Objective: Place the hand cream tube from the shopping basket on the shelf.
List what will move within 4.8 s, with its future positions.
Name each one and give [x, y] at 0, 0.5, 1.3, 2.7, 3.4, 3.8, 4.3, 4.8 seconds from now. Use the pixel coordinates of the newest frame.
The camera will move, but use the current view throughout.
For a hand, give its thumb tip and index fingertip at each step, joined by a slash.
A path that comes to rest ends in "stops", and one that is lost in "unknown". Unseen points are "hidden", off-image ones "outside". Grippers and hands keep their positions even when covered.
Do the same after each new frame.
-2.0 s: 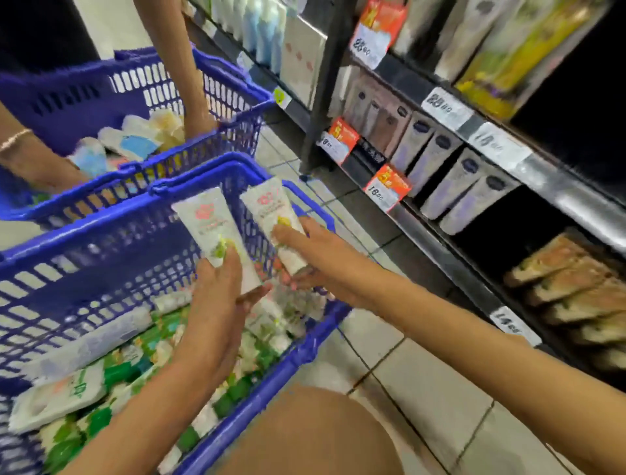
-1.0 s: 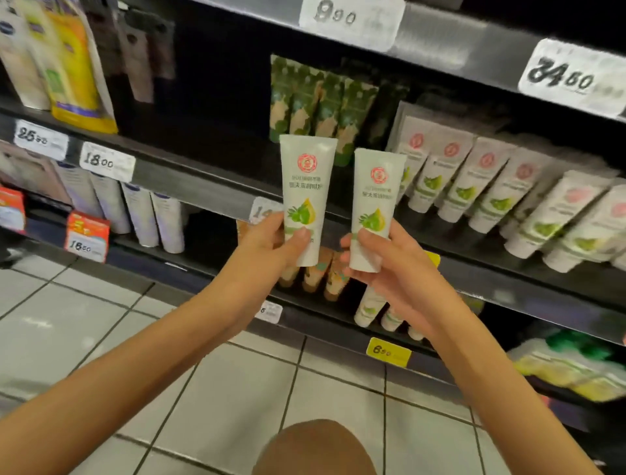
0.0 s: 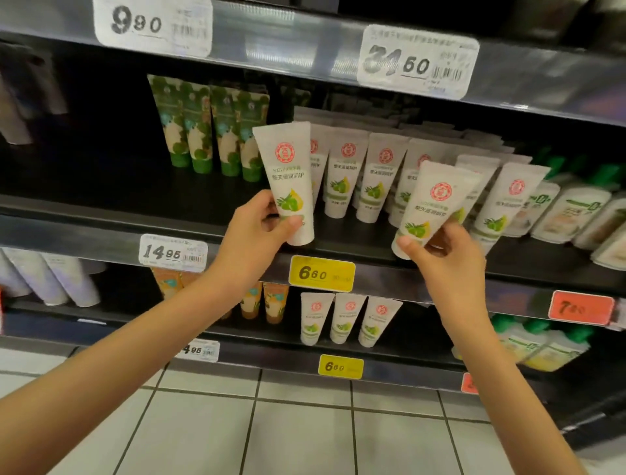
white hand cream tube: [288, 181] [337, 199] [380, 189] hidden hidden hidden hidden hidden
white hand cream tube: [432, 209] [418, 201] [424, 196] hidden hidden hidden hidden hidden
left hand: [300, 217]/[300, 196] [335, 229]/[330, 200] [375, 227]/[365, 208] outside outside outside outside outside
right hand: [401, 233]/[415, 218] [394, 228]/[420, 213] [399, 226]/[423, 223] [43, 379]/[28, 363] outside outside outside outside

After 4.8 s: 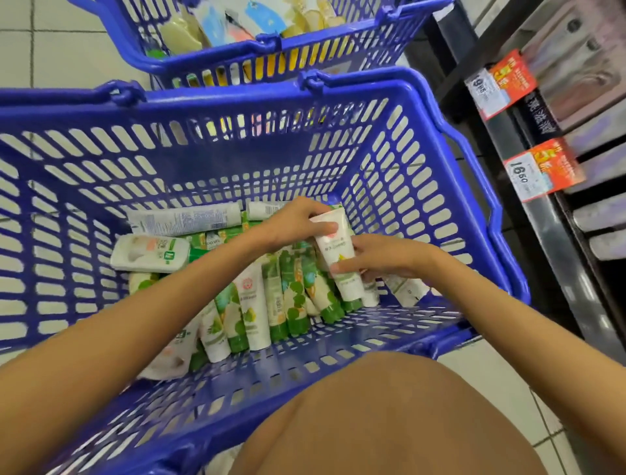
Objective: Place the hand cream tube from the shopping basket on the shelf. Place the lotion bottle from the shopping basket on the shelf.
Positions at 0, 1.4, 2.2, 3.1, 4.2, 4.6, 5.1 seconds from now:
white hand cream tube: [251, 304] [556, 240] hidden outside outside stops
white hand cream tube: [338, 253] [602, 273] hidden outside outside stops
left hand: [335, 225]/[335, 231] [484, 249]/[511, 235] outside outside outside [339, 221]/[354, 210] [222, 207]/[222, 204]
right hand: [329, 270]/[320, 258] [523, 271]/[524, 264] unknown

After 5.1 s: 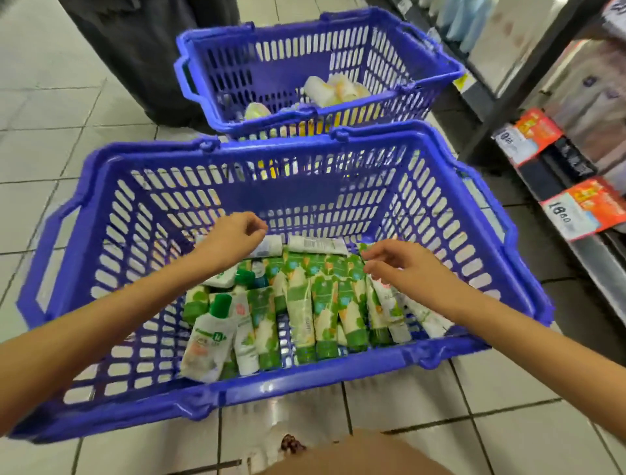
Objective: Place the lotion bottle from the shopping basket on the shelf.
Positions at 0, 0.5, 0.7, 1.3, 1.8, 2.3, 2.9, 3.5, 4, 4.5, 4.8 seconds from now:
white lotion bottle with green cap: [209, 341] [207, 340] [212, 337] [360, 224] [359, 226] outside hidden hidden hidden hidden hidden
white lotion bottle with green cap: [225, 277] [225, 277] [225, 277] [218, 276] [233, 275] [582, 229] hidden hidden hidden hidden hidden
left hand: [263, 228]/[264, 228] [207, 331]/[198, 307] [231, 336]/[219, 321] [226, 255]/[226, 252] [230, 279]/[225, 258] [575, 247]/[590, 252] unknown
right hand: [365, 264]/[358, 261] [359, 277]/[351, 273] [359, 273]/[352, 270] [338, 223]/[334, 227] [340, 228]/[331, 220] outside unknown

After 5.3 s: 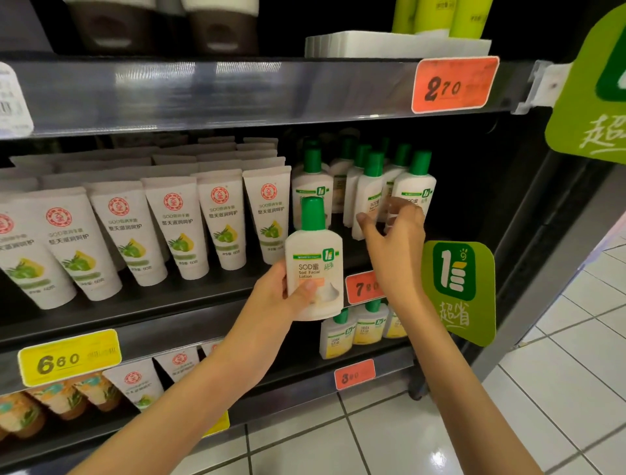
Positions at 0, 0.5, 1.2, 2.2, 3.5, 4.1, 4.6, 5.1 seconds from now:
white lotion bottle with green cap: [369, 198] [367, 194] [356, 212] [302, 261] [343, 241] [372, 205] [373, 199] [374, 199]
white lotion bottle with green cap: [314, 264] [299, 262] [289, 269] [268, 297] [309, 281] [294, 303] [283, 310] [289, 292]
left hand: [320, 281]/[319, 257] [306, 282]/[306, 255] [302, 290]/[301, 257] [277, 328]/[294, 293] [319, 285]/[334, 258] [298, 316]/[300, 282] [288, 323]/[295, 292] [295, 297]/[301, 263]
right hand: [363, 210]/[388, 201] [352, 195]/[380, 162] [343, 217]/[361, 183] [360, 151]/[355, 136] [342, 254]/[329, 256] [377, 213]/[381, 200] [343, 217]/[395, 208] [338, 236]/[368, 219]

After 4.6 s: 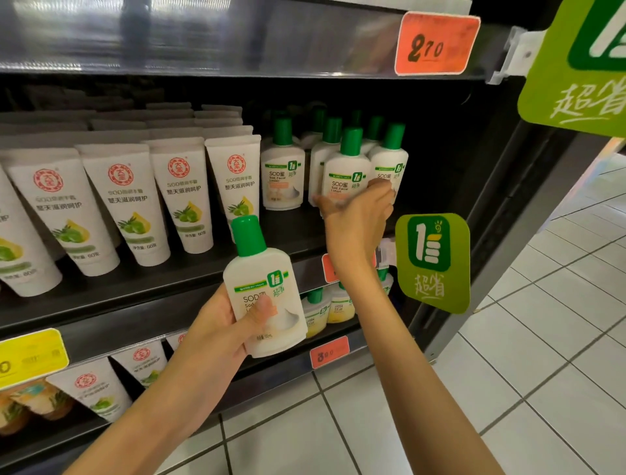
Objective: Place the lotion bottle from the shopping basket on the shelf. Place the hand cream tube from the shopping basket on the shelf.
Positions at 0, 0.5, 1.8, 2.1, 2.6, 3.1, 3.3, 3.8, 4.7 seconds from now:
white lotion bottle with green cap: [263, 292] [266, 271] [296, 187] [292, 183] [229, 205] stops
left hand: [267, 306]/[272, 272] [273, 277]/[277, 242] [237, 323]/[266, 307] [223, 324]/[251, 309] [134, 383]/[159, 354] unknown
right hand: [317, 193]/[368, 183] [315, 212]/[344, 194] [282, 205]/[321, 192] [273, 205]/[316, 188] [194, 276]/[193, 265] unknown

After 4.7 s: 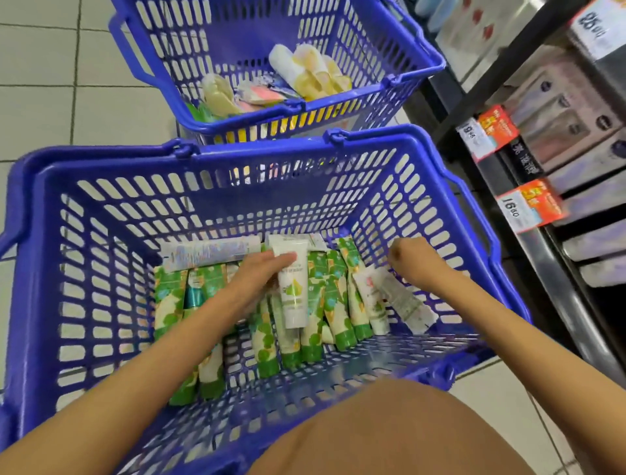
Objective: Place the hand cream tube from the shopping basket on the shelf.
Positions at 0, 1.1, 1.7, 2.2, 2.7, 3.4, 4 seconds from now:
white hand cream tube: [291, 280] outside outside outside outside outside outside
white hand cream tube: [404, 301] outside outside outside hidden hidden outside
left hand: [294, 257]/[297, 263] outside outside unknown
right hand: [393, 254]/[402, 267] outside outside unknown

